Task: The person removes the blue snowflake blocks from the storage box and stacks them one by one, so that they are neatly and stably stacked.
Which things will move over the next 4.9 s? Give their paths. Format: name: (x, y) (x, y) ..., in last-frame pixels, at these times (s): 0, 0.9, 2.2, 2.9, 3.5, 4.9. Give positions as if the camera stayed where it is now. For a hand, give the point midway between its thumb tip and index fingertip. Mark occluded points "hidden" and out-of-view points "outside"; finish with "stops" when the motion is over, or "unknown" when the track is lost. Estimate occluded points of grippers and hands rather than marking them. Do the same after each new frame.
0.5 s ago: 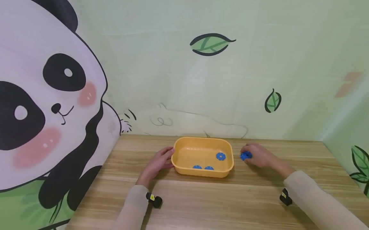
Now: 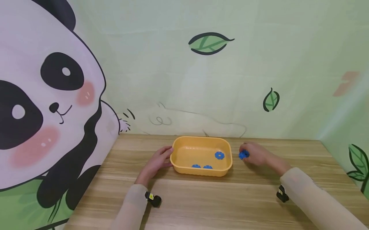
blue snowflake block: (220, 155) (220, 155) (218, 156) (217, 158) (217, 158) (235, 146)
right hand: (235, 153) (217, 148) (213, 156) (214, 155) (214, 155) (227, 144)

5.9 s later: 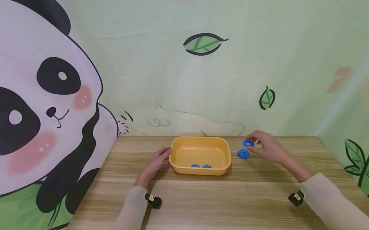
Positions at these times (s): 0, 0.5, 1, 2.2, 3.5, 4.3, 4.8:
blue snowflake block: (248, 143) (250, 145) (249, 149) (244, 154) stops
right hand: (239, 142) (241, 143) (240, 147) (235, 153) (236, 150) (233, 152) (233, 152)

